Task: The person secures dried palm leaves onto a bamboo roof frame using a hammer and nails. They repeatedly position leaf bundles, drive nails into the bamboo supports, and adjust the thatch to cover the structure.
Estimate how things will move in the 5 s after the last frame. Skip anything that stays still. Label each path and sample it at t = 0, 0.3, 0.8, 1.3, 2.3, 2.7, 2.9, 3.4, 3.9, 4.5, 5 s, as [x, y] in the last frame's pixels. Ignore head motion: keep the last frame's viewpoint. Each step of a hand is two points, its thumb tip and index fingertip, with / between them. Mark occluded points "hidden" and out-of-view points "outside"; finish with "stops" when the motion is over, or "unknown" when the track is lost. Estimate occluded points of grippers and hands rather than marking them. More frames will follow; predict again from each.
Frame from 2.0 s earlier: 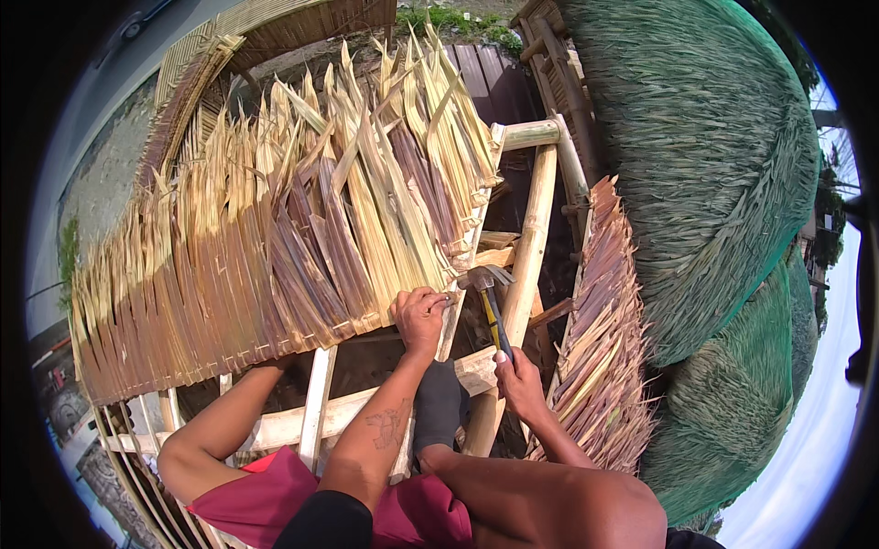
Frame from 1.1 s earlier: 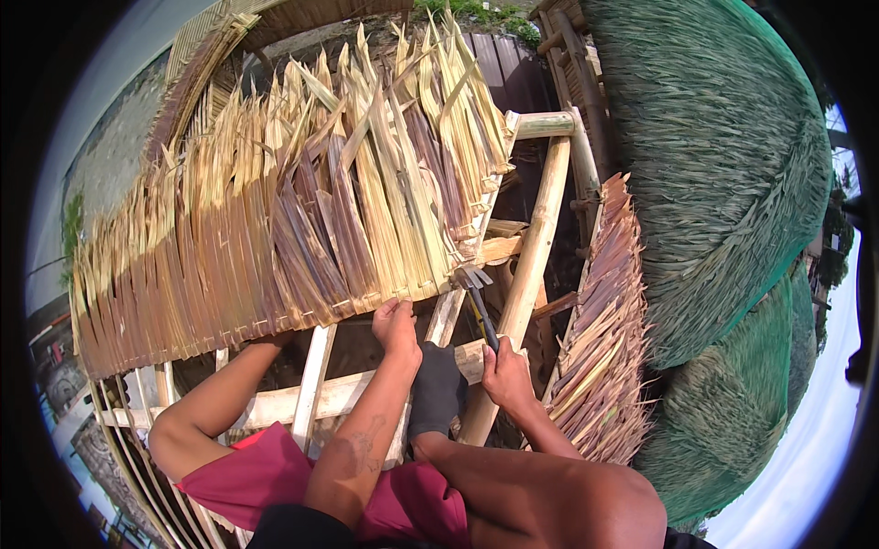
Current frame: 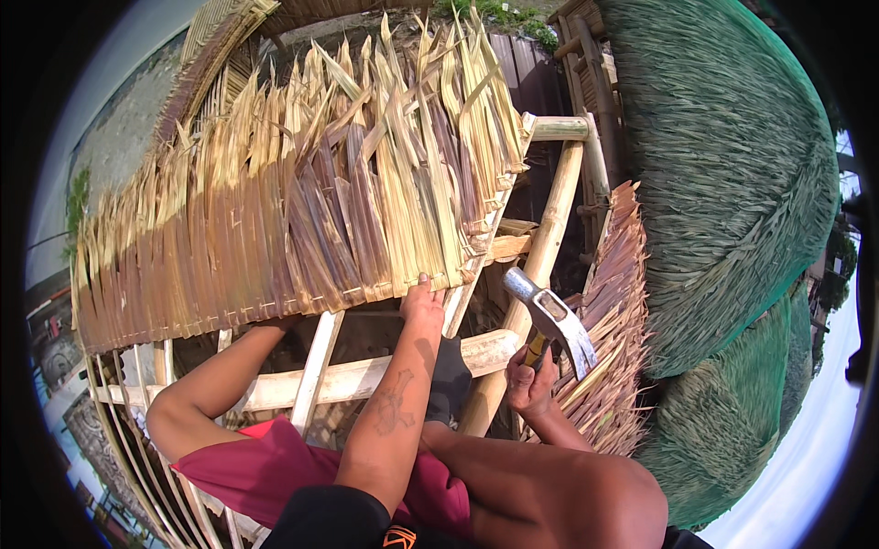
claw hammer with yellow and black handle: [541, 334] [485, 298] [352, 417] [352, 543] [403, 291] [399, 304] [396, 312] [404, 311] [413, 318] [392, 278] [302, 354]
left hand: [424, 273]/[419, 274] [420, 270]/[418, 271] outside [377, 495]/[357, 490] [366, 272]/[365, 267] [381, 291]/[382, 289] [379, 294]/[379, 292] [351, 277]/[349, 281] [359, 273]/[358, 278] [345, 273]/[351, 275] outside/[336, 543]
right hand: [512, 346]/[515, 346] [492, 329]/[501, 335] [494, 478]/[570, 427] outside/[432, 528] [411, 321]/[427, 328] [407, 349]/[422, 354] [405, 347]/[422, 353] [410, 345]/[425, 353] [400, 352]/[416, 357] [399, 331]/[415, 332] [354, 382]/[379, 396]

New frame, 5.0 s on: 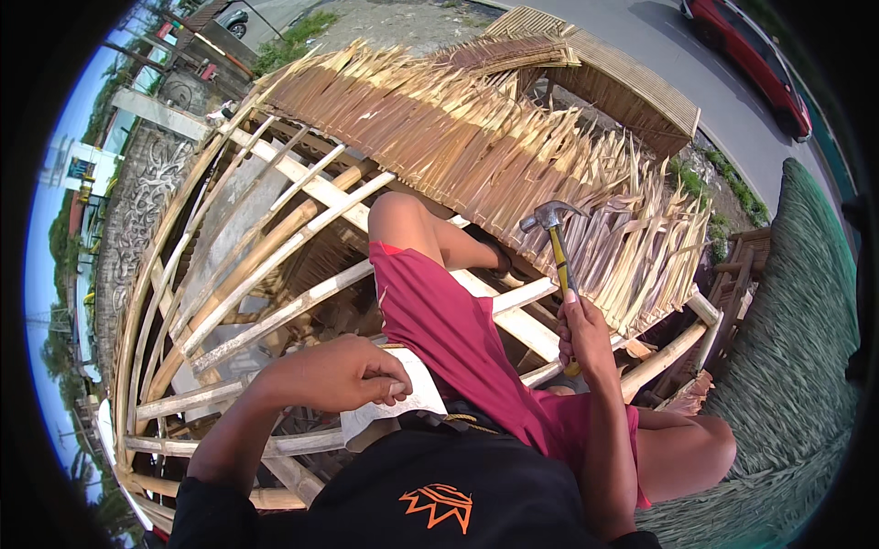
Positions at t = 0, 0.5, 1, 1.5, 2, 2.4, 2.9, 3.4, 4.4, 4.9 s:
claw hammer with yellow and black handle: [559, 255] [460, 356] [460, 372] [463, 344] [519, 209] [435, 200] [449, 185] [455, 201] [431, 182] [444, 201]
left hand: [405, 382]/[414, 381] [425, 395]/[414, 373] [414, 398]/[412, 389] [403, 393]/[398, 383] [402, 199]/[405, 198] [400, 197]/[401, 194] [417, 203]/[419, 202] [411, 197]/[406, 186] [403, 200]/[399, 203] [310, 288]/[299, 269]
right hand: [572, 297]/[563, 322] [513, 396]/[526, 413] [502, 403]/[520, 413] [509, 375]/[523, 390] [530, 235]/[537, 259] [446, 219]/[458, 233] [456, 209]/[466, 229] [461, 221]/[473, 238] [439, 201]/[451, 211] [453, 222]/[464, 238]

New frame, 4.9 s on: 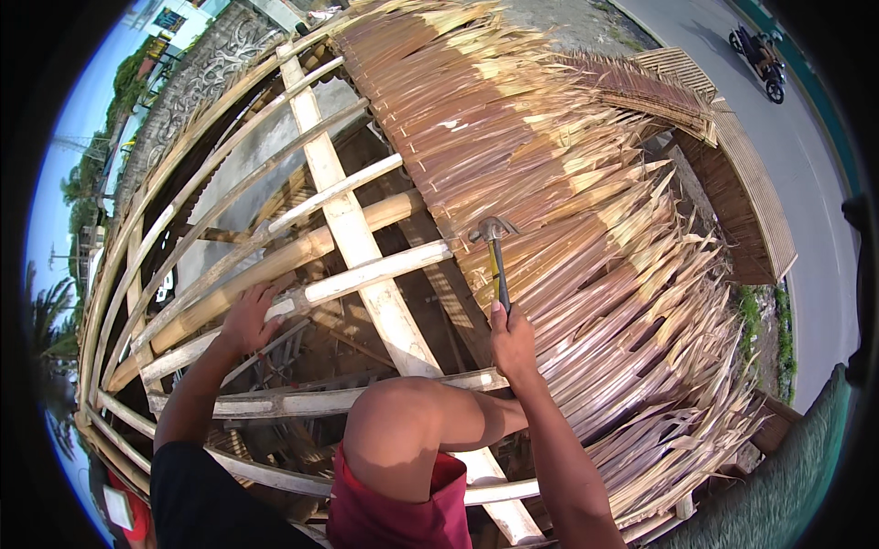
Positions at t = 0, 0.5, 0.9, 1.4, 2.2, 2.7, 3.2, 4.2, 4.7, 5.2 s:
claw hammer with yellow and black handle: [497, 268] [544, 349] [541, 327] [275, 236] [292, 251] [265, 222] [319, 151] [117, 86] [175, 36] [490, 145]
left hand: [294, 308]/[288, 276] [327, 353]/[315, 321] [246, 335]/[239, 317] [274, 340]/[276, 336] [315, 343]/[318, 340] [307, 354]/[309, 352] [281, 327]/[277, 331] [197, 379]/[190, 344] unknown
right hand: [495, 305]/[499, 324] [562, 387]/[580, 398] [559, 356]/[588, 375] [287, 256]/[303, 258] [303, 272]/[313, 263] [271, 241]/[287, 235] [322, 165]/[356, 171] unknown

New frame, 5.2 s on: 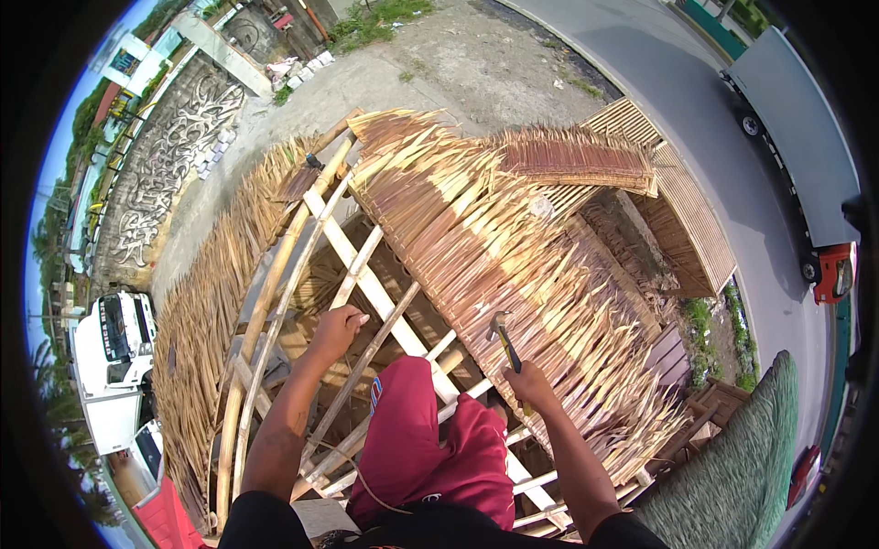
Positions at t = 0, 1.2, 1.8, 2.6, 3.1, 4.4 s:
claw hammer with yellow and black handle: [508, 349] [474, 354] [469, 344] [480, 353] [473, 359] [423, 404]
left hand: [366, 317]/[360, 321] [462, 322]/[467, 322] [454, 316]/[456, 310] [452, 298]/[450, 300] [449, 299]/[446, 304] [335, 428]/[339, 421]
right hand: [506, 370]/[516, 387] [464, 365]/[461, 378] [456, 359]/[455, 369] [460, 366]/[458, 374] [455, 361]/[454, 366] [434, 437]/[438, 441]

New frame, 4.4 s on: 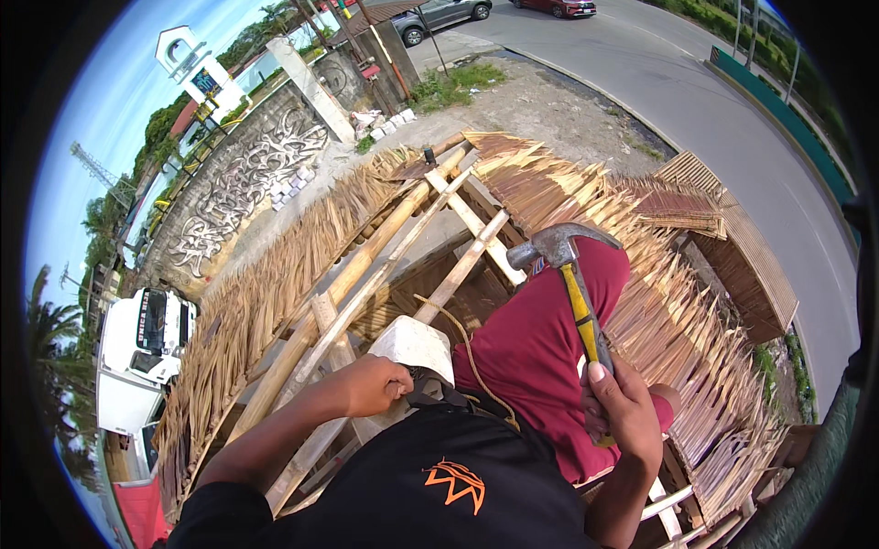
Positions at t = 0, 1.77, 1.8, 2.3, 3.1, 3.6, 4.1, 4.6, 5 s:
claw hammer with yellow and black handle: [580, 305] [543, 299] [543, 301] [559, 295] [553, 317] [544, 290] [547, 306] [562, 257] [480, 219]
left hand: [403, 387]/[410, 382] [502, 277]/[504, 275] [512, 279]/[514, 276] [534, 290]/[538, 290] [528, 284]/[524, 288] [523, 282]/[520, 283] [524, 286]/[523, 287] [442, 202]/[446, 202] [382, 337]/[393, 331]
right hand: [592, 362]/[588, 383] [542, 307]/[544, 324] [541, 311]/[542, 328] [546, 312]/[543, 326] [541, 330]/[538, 347] [541, 301]/[542, 316] [537, 316]/[537, 332] [559, 276]/[551, 295] [506, 231]/[516, 258]

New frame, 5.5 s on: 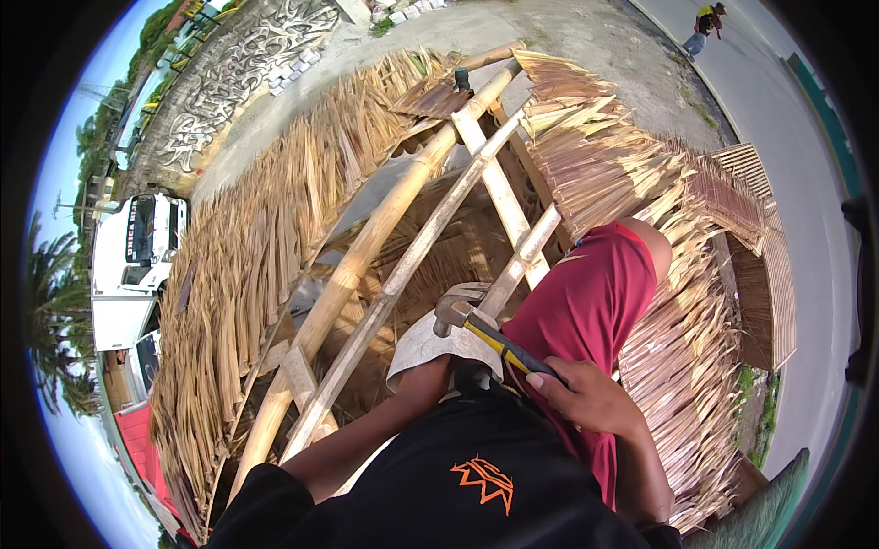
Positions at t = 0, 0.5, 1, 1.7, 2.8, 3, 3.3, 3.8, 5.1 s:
claw hammer with yellow and black handle: [497, 342] [581, 218] [609, 218] [569, 227] [560, 243] [558, 243] [559, 241] [558, 243] [591, 256]
left hand: [448, 372]/[448, 360] [499, 199]/[503, 197] [532, 204]/[533, 201] [535, 217]/[536, 215] [525, 203]/[520, 204] [525, 199]/[518, 199] [528, 201]/[522, 200] [527, 202]/[521, 201] [531, 209]/[526, 209]
right hand: [532, 378]/[547, 393] [612, 274]/[615, 303] [617, 236]/[610, 265] [568, 250]/[564, 267] [560, 264]/[559, 280] [559, 264]/[557, 280] [558, 263]/[558, 280] [558, 264]/[559, 279] [585, 280]/[575, 298]

